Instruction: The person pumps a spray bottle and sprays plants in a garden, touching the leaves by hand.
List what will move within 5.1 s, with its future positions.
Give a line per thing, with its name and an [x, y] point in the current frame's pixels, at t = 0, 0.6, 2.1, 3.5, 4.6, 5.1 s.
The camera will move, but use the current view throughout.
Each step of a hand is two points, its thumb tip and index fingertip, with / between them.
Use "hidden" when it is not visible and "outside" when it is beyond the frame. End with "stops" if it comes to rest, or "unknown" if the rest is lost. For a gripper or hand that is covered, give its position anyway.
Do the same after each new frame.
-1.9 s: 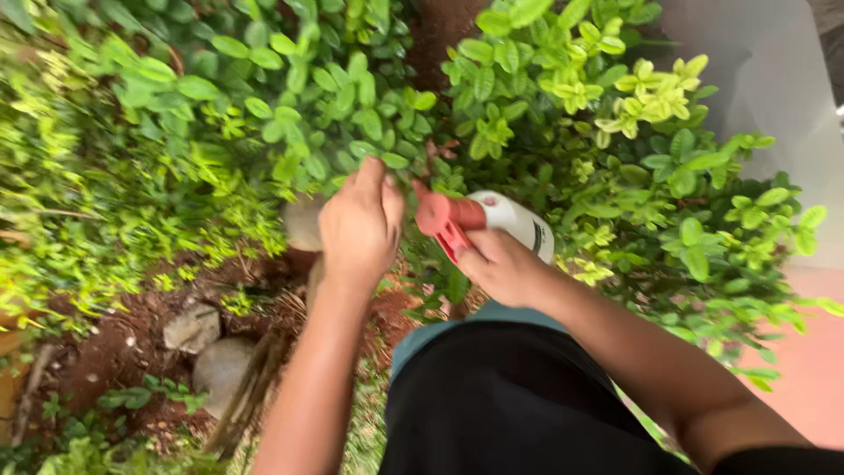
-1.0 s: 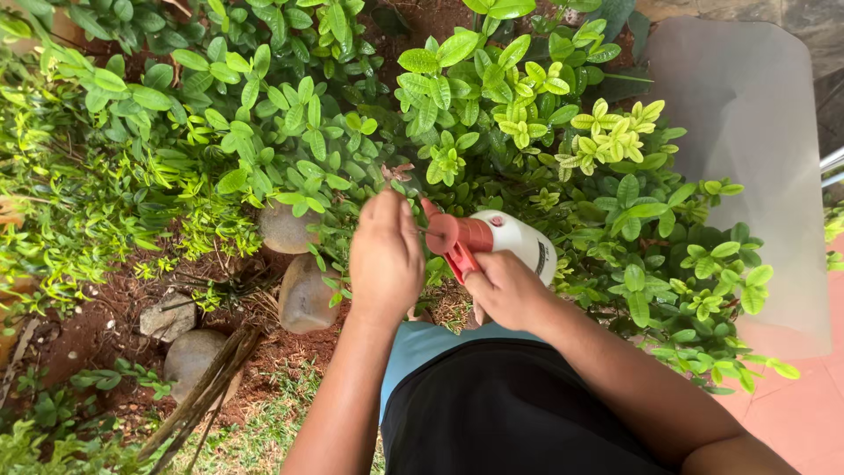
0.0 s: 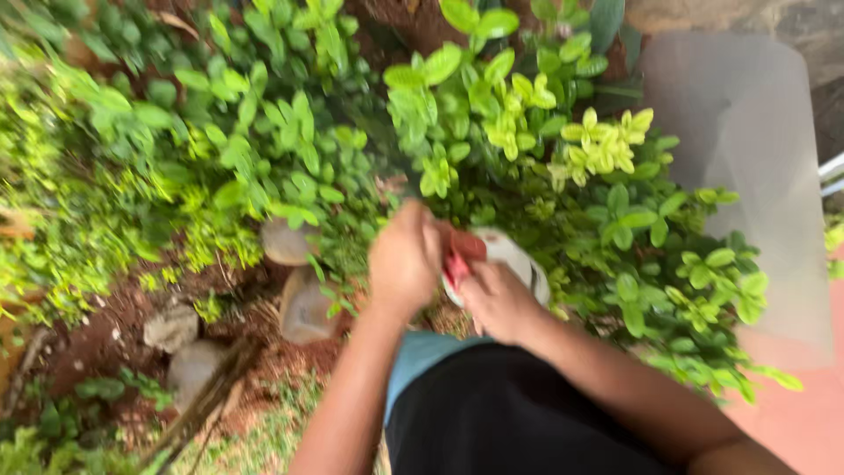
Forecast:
white pump spray bottle with red top: [484, 253] [495, 236] [500, 244] [581, 275] [703, 346] [680, 353]
left hand: [434, 220]/[431, 221] [445, 211]/[436, 204] [381, 126]/[378, 133] [552, 225]/[545, 227] [462, 289]/[445, 306] [459, 289]/[442, 308]
right hand: [462, 272]/[461, 290] [468, 268]/[463, 285] [485, 272]/[479, 295] [550, 285]/[535, 301] [731, 347]/[728, 368] [696, 341]/[693, 367]

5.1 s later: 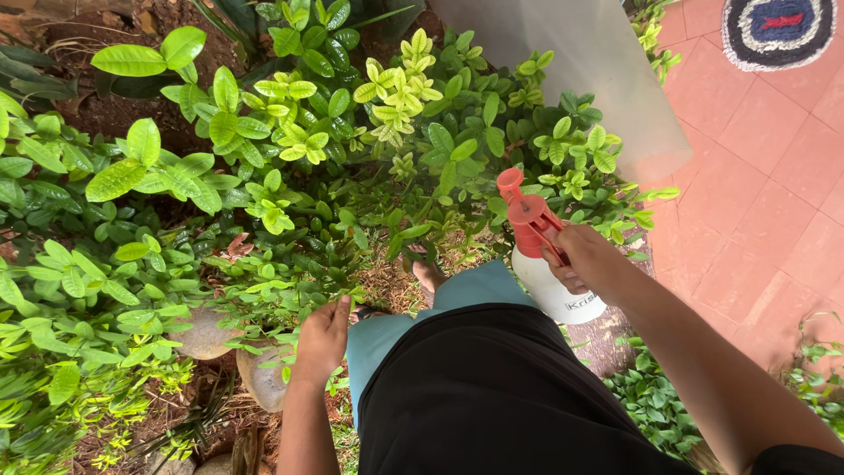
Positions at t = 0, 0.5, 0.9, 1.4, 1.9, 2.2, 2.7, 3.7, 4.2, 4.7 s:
white pump spray bottle with red top: [546, 252] [497, 248] [427, 254] [408, 253] [374, 266] [365, 269] [354, 293] [328, 315] [266, 348] [78, 358]
left hand: [347, 297]/[346, 320] [341, 230]/[348, 257] [316, 155]/[334, 161] [274, 173]/[312, 149] [233, 198]/[280, 156] [238, 200]/[279, 161] [241, 219]/[271, 183] [259, 264]/[273, 279] [196, 313]/[212, 330] [173, 396]/[173, 378]
right hand: [553, 234]/[560, 259] [493, 271]/[504, 293] [417, 285]/[425, 308] [415, 277]/[431, 297] [398, 264]/[423, 289] [387, 267]/[411, 294] [377, 292]/[402, 313] [344, 308]/[367, 313] [279, 341]/[301, 346] [62, 325]/[97, 344]

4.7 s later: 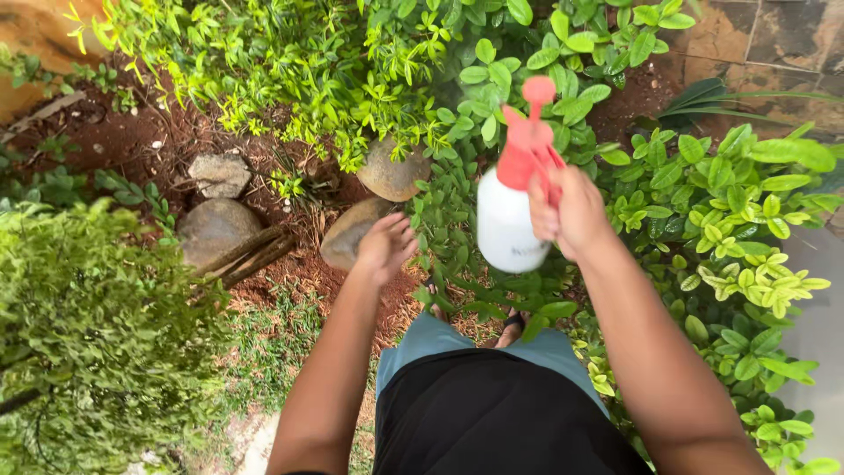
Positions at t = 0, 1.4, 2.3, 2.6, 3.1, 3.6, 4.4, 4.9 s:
white pump spray bottle with red top: [518, 187] [444, 197] [404, 212] [411, 222] [411, 227] [351, 175] [347, 184] [387, 98]
left hand: [394, 222]/[402, 211] [426, 205]/[441, 210] [407, 216]/[422, 232] [410, 219]/[423, 242] [394, 213]/[403, 235] [316, 155]/[324, 177] [319, 163]/[325, 185] [346, 72]/[356, 104]
right hand: [552, 169]/[545, 201] [441, 203]/[432, 211] [412, 226]/[416, 231] [413, 232]/[421, 242] [430, 246]/[437, 257] [558, 270]/[560, 292] [537, 278]/[539, 299] [550, 274]/[552, 298]

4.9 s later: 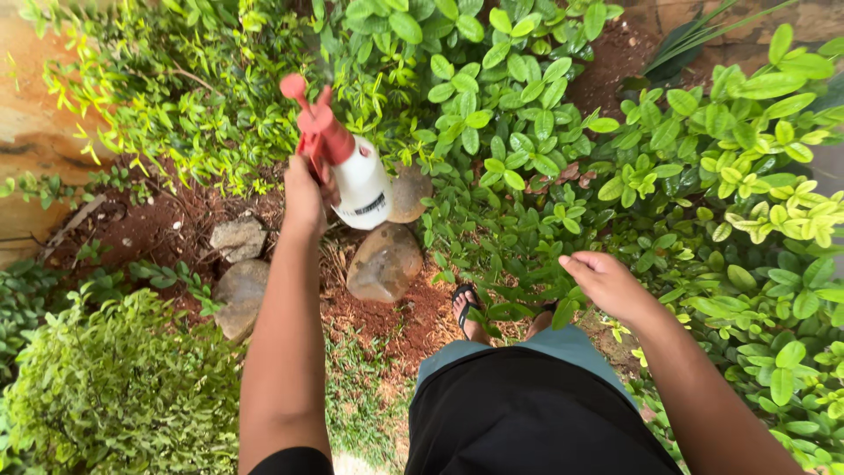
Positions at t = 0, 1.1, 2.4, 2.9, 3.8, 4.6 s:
white pump spray bottle with red top: [346, 160] [307, 3] [488, 248] [528, 285] [517, 292] [538, 307]
left hand: [301, 153]/[320, 176] outside/[276, 3] [474, 245]/[467, 275] [521, 297]/[510, 323] [514, 309]/[496, 326] [537, 330]/[518, 335]
right hand: [562, 260]/[573, 283] [587, 269]/[587, 290] [603, 252]/[606, 238] [566, 191]/[536, 200] [589, 220]/[597, 249] [599, 268]/[584, 286]

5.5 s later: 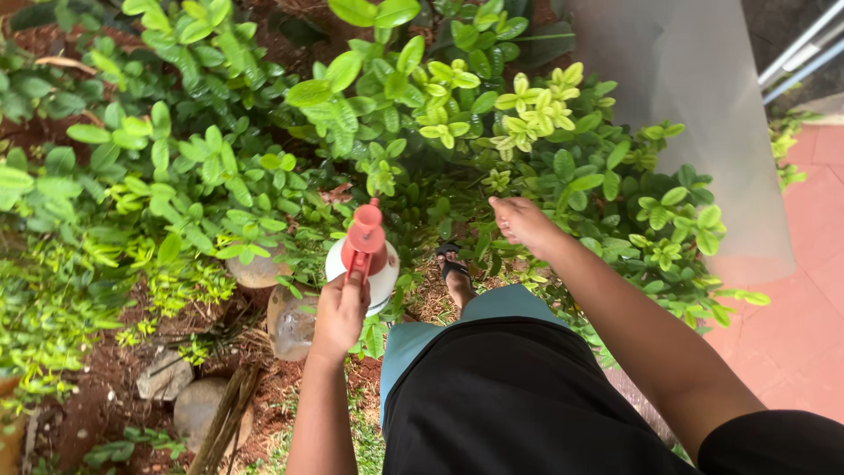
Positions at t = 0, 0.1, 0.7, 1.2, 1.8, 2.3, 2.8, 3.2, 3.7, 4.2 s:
white pump spray bottle with red top: [364, 259] [350, 265] [342, 310] [323, 322] [294, 378] [306, 383] [280, 372] [227, 342] [219, 346] [208, 337]
left hand: [356, 272]/[365, 299] [337, 273]/[349, 299] [321, 300]/[332, 318] [302, 310]/[318, 330] [275, 374]/[290, 392] [293, 377]/[313, 393] [266, 382]/[291, 390] [220, 354]/[252, 359] [197, 352]/[228, 358] [183, 351]/[209, 353]
right hand: [492, 201]/[508, 221] [494, 200]/[510, 219] [488, 202]/[505, 218] [479, 209]/[496, 224] [465, 212]/[483, 225] [412, 218]/[430, 226] [406, 228]/[426, 236] [383, 226]/[404, 236] [382, 220]/[401, 231] [381, 210]/[401, 222]

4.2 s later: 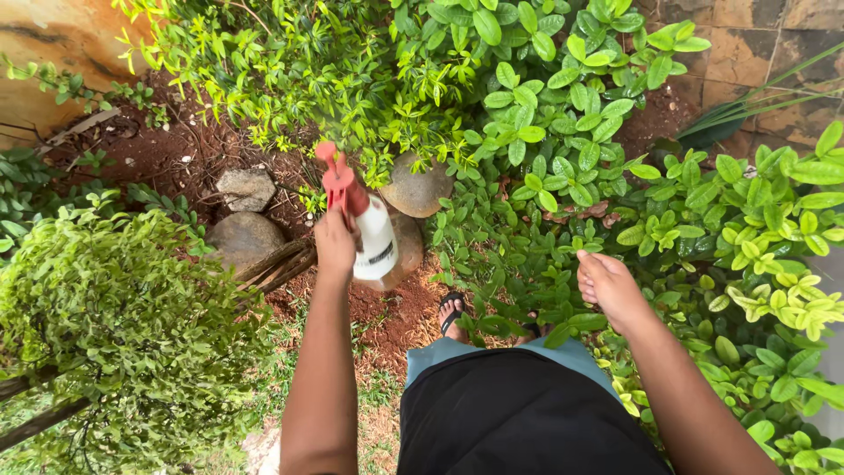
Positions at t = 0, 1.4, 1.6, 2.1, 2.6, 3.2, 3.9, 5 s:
white pump spray bottle with red top: [360, 215] [441, 99] [424, 100] [412, 80] [414, 98] [383, 154] [400, 310] [588, 307]
left hand: [335, 208]/[350, 227] [415, 54]/[420, 84] [405, 59]/[412, 89] [390, 55]/[392, 99] [383, 76]/[393, 113] [377, 154]/[400, 177] [426, 305]/[423, 287] [621, 296]/[618, 305]
right hand: [582, 253]/[590, 277] [632, 258]/[636, 280] [626, 255]/[631, 278] [618, 249]/[622, 273] [610, 250]/[615, 273] [528, 244]/[518, 251] [431, 290]/[430, 299] [596, 282]/[612, 297]

